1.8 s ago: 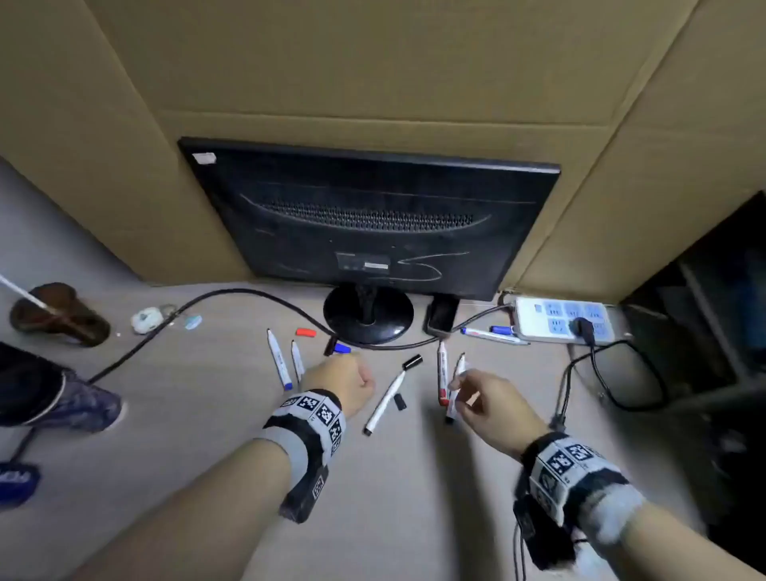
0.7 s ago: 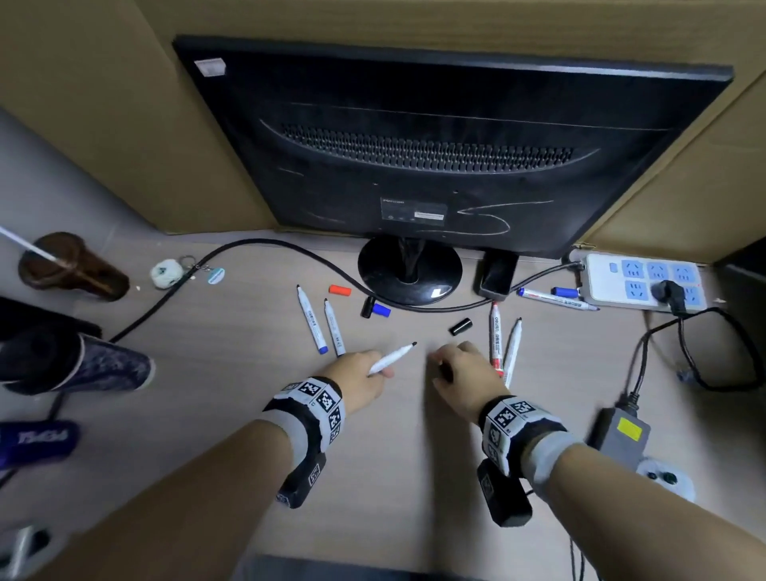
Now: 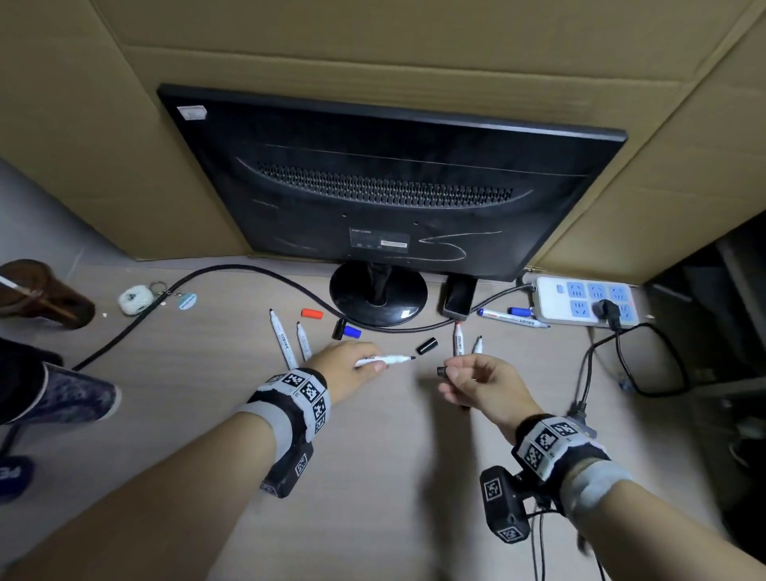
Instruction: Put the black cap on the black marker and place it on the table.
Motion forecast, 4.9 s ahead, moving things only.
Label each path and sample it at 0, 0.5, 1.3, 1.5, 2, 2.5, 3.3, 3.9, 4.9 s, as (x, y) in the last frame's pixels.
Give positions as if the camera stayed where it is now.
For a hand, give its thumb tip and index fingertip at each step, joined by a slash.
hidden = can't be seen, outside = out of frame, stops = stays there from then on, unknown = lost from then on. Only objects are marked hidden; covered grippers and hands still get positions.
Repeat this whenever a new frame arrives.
thick white marker with black end: (377, 361) (359, 369) (367, 373) (367, 371) (375, 374) (360, 365) (359, 372) (368, 361) (373, 360)
small matte black cap: (442, 371) (407, 382) (413, 366) (413, 368) (406, 374) (415, 371) (418, 383) stops
left hand: (381, 364)/(381, 369) (350, 375)/(357, 371) (359, 371)/(362, 375) (359, 372)/(362, 375) (370, 371)/(378, 384) (351, 365)/(355, 375) (348, 369)/(350, 379) (356, 360)/(359, 371) (361, 360)/(365, 370)
right hand: (452, 374)/(447, 372) (416, 386)/(416, 385) (423, 371)/(421, 366) (423, 373)/(422, 368) (414, 377)/(412, 376) (421, 373)/(422, 372) (429, 361)/(417, 350) (421, 348)/(422, 343) (433, 348)/(430, 340)

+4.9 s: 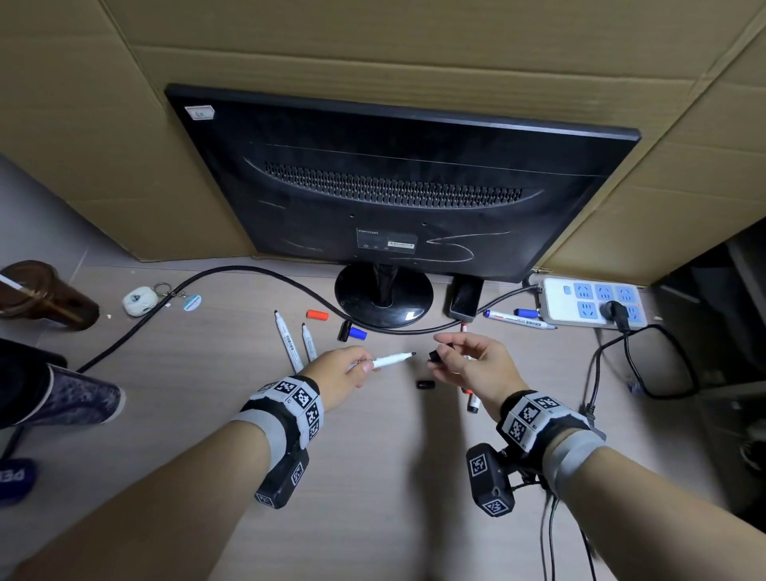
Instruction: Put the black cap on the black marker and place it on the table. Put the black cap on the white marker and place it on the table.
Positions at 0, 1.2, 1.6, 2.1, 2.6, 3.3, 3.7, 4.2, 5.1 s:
thick white marker with black end: (379, 362) (392, 359) (395, 368) (391, 409) (374, 421) stops
small matte black cap: (425, 385) (425, 385) (425, 385) hidden hidden hidden hidden hidden (426, 367)
glossy black cap: (436, 356) (426, 354) (427, 363) (396, 362) (373, 381) stops
slim white marker with black end: (309, 344) (309, 344) (309, 344) (309, 344) (309, 344) (309, 340) (338, 346) (363, 361) (385, 365)
left hand: (368, 362)/(371, 372) (382, 356)/(390, 370) (385, 364)/(392, 377) (320, 369)/(324, 385) (291, 352)/(281, 358) (307, 342)/(303, 353) (348, 331)/(348, 352) (363, 364)/(369, 361) (383, 370)/(390, 363)
right hand: (440, 350)/(437, 341) (420, 364)/(419, 353) (422, 372)/(421, 364) (387, 372)/(391, 362) (347, 359)/(362, 354) (317, 371)/(328, 374) (398, 361)/(398, 356) (417, 378)/(419, 379) (427, 374)/(424, 361)

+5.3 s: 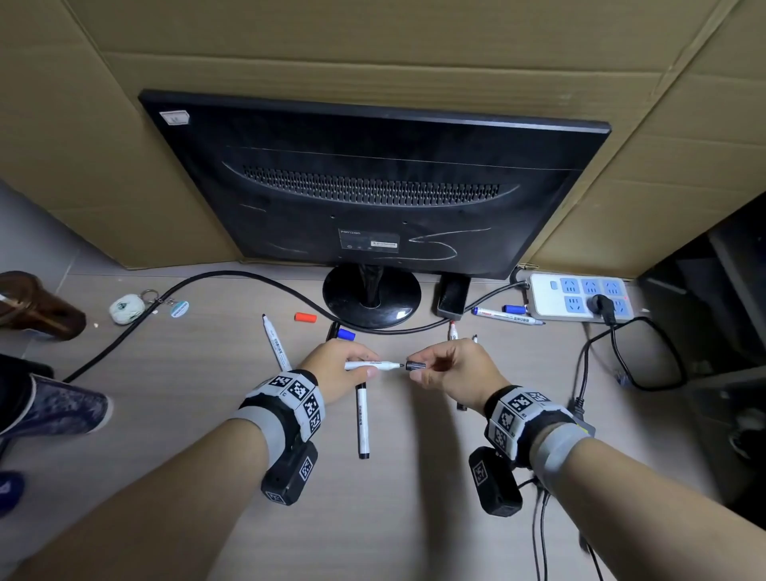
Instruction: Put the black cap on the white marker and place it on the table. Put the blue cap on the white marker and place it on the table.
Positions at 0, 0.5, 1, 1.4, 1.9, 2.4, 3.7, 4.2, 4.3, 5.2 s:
small matte black cap: (415, 365) (429, 353) (419, 352) (428, 347) (418, 354) (410, 353) hidden (374, 378) stops
slim white marker with black end: (372, 365) (373, 361) (374, 361) (372, 361) (375, 359) (377, 358) (399, 385) (379, 415) stops
white marker with blue end: (275, 344) (275, 344) (275, 344) (275, 344) (275, 344) (275, 344) (275, 344) (275, 344) (277, 346) (300, 335)
left hand: (371, 369)/(379, 363) (371, 364)/(377, 361) (374, 365)/(379, 360) (372, 363)/(378, 360) (375, 361)/(383, 359) (383, 362)/(385, 359) (320, 345)/(318, 351) (293, 342)/(282, 346) (284, 339)/(266, 341) (296, 345)/(308, 346)
right hand: (414, 374)/(412, 361) (425, 363)/(426, 356) (424, 352)/(425, 351) (435, 344)/(424, 343) (425, 356)/(420, 348) (418, 355)/(417, 350) (397, 342)/(394, 338) (376, 346)/(378, 348) (367, 335)/(368, 339) (341, 336)/(344, 326)

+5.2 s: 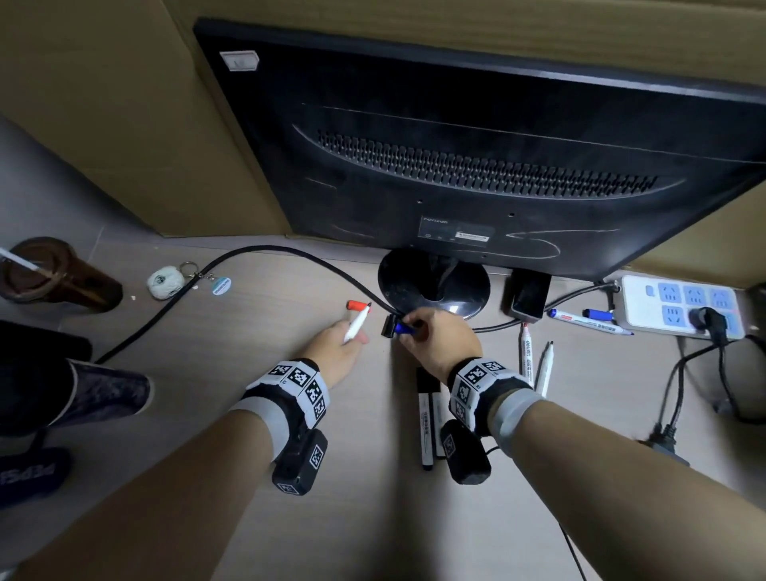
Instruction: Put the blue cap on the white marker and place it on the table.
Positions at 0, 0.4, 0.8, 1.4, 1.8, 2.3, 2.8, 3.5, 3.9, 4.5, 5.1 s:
white marker with blue end: (354, 327) (365, 335) (382, 334) (402, 335) (404, 336) (408, 339) (420, 343) (411, 355) (442, 339) (464, 340) (465, 343)
short blue cap: (405, 328) (419, 334) (435, 340) (470, 354) (471, 352) (463, 357) (471, 363) (466, 379) stops
long blue cap: (598, 315) (598, 315) (598, 315) (598, 315) (598, 315) (598, 315) (598, 315) (598, 315) (595, 315) (583, 327) (568, 334)
white marker with blue tip and red logo: (589, 322) (589, 322) (589, 322) (589, 322) (589, 322) (589, 322) (589, 322) (589, 322) (589, 322) (578, 328) (595, 365)
left hand: (354, 341)/(366, 342) (363, 333)/(368, 341) (383, 346)/(392, 342) (411, 354)/(422, 351) (412, 357)/(421, 349) (427, 363)/(429, 361) (443, 368)/(430, 386) (428, 368)/(427, 376) (468, 345)/(467, 352) (503, 342)/(498, 349) (507, 354)/(504, 362)
right hand: (402, 333)/(405, 320) (404, 345)/(413, 347) (432, 352)/(430, 341) (469, 350)/(462, 346) (476, 360)/(476, 349) (467, 362)/(466, 355) (483, 365)/(479, 358) (466, 381)/(474, 381) (598, 319)/(600, 311) (583, 328)/(596, 328) (585, 335)/(572, 325)

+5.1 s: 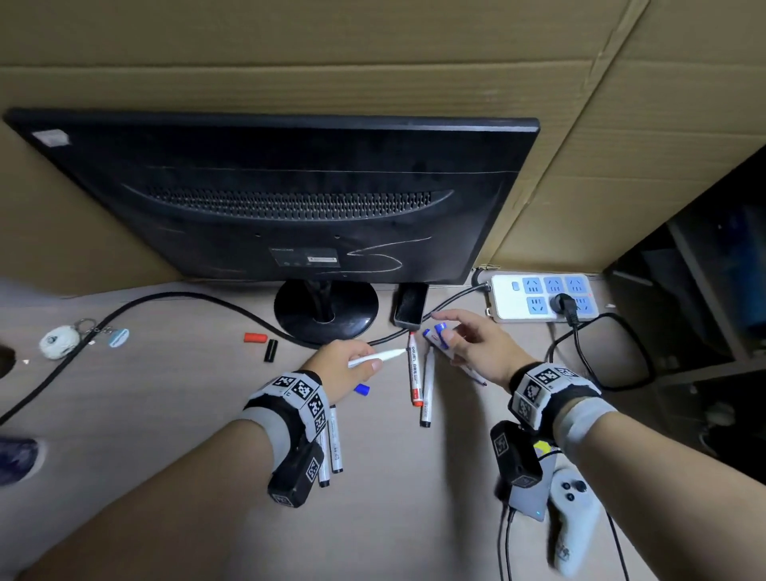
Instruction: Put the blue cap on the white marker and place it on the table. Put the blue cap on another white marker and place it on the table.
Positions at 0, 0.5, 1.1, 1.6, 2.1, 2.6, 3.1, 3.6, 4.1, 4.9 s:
white marker with blue end: (373, 358) (356, 367) (352, 362) (355, 363) (354, 364) (350, 358) (287, 396) (295, 434) hidden hidden
long blue cap: (442, 334) (411, 351) (413, 363) (413, 346) (391, 360) (384, 356) (300, 383) (290, 385) hidden hidden
white marker with blue tip and red logo: (456, 358) hidden hidden (451, 369) (451, 369) (451, 369) (451, 369) (451, 369) (448, 358) (395, 367)
left hand: (378, 361)/(376, 368) (358, 374)/(357, 383) (354, 371)/(354, 377) (357, 371)/(357, 379) (365, 371)/(366, 375) (361, 364)/(352, 382) (291, 396)/(287, 399) (307, 407)/(291, 407) (334, 360)/(337, 356) (393, 369)/(389, 376)
right hand: (444, 332)/(434, 325) (417, 349)/(407, 344) (409, 375)/(404, 355) (416, 348)/(416, 337) (397, 364)/(397, 353) (387, 358)/(388, 352) (382, 384)/(377, 381) (357, 389)/(355, 381) (464, 343)/(463, 347) (415, 377)/(419, 369)

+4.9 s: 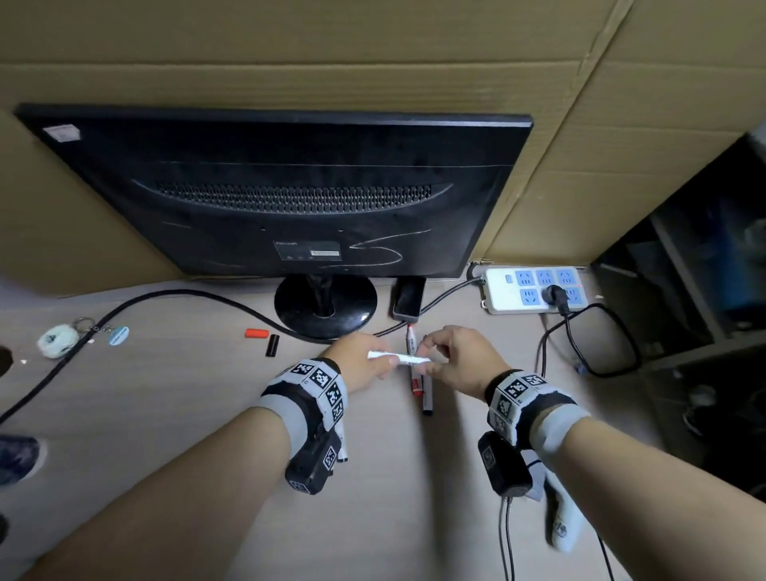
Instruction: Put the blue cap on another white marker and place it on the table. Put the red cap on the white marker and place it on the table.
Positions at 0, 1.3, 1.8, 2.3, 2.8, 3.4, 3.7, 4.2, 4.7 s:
short blue cap: hidden (423, 352) (414, 355) (402, 361) (401, 331) (345, 381) stops
white marker with blue tip and red logo: (396, 357) (373, 354) (369, 360) (365, 360) (371, 353) (350, 424) stops
white marker with red end: (414, 363) (414, 363) (414, 363) (414, 363) (414, 363) (414, 363) (414, 363) (361, 354) (339, 359)
red cap: (256, 333) (256, 333) (256, 333) (256, 333) (256, 333) (256, 333) (256, 333) (254, 331) (244, 351)
left hand: (395, 359)/(391, 366) (360, 351)/(364, 357) (357, 357)/(366, 365) (355, 357)/(361, 373) (357, 361)/(365, 373) (251, 357)/(270, 346) (243, 341)/(255, 326) (245, 342)/(257, 325) (245, 350)/(245, 344)
right hand: (416, 366)/(420, 359) (425, 364)/(424, 353) (416, 363)/(413, 354) (406, 367)/(401, 364) (398, 334)/(393, 327) (368, 352)/(375, 350) (398, 344)/(420, 347) (376, 357)/(394, 367) (364, 363)/(371, 363)

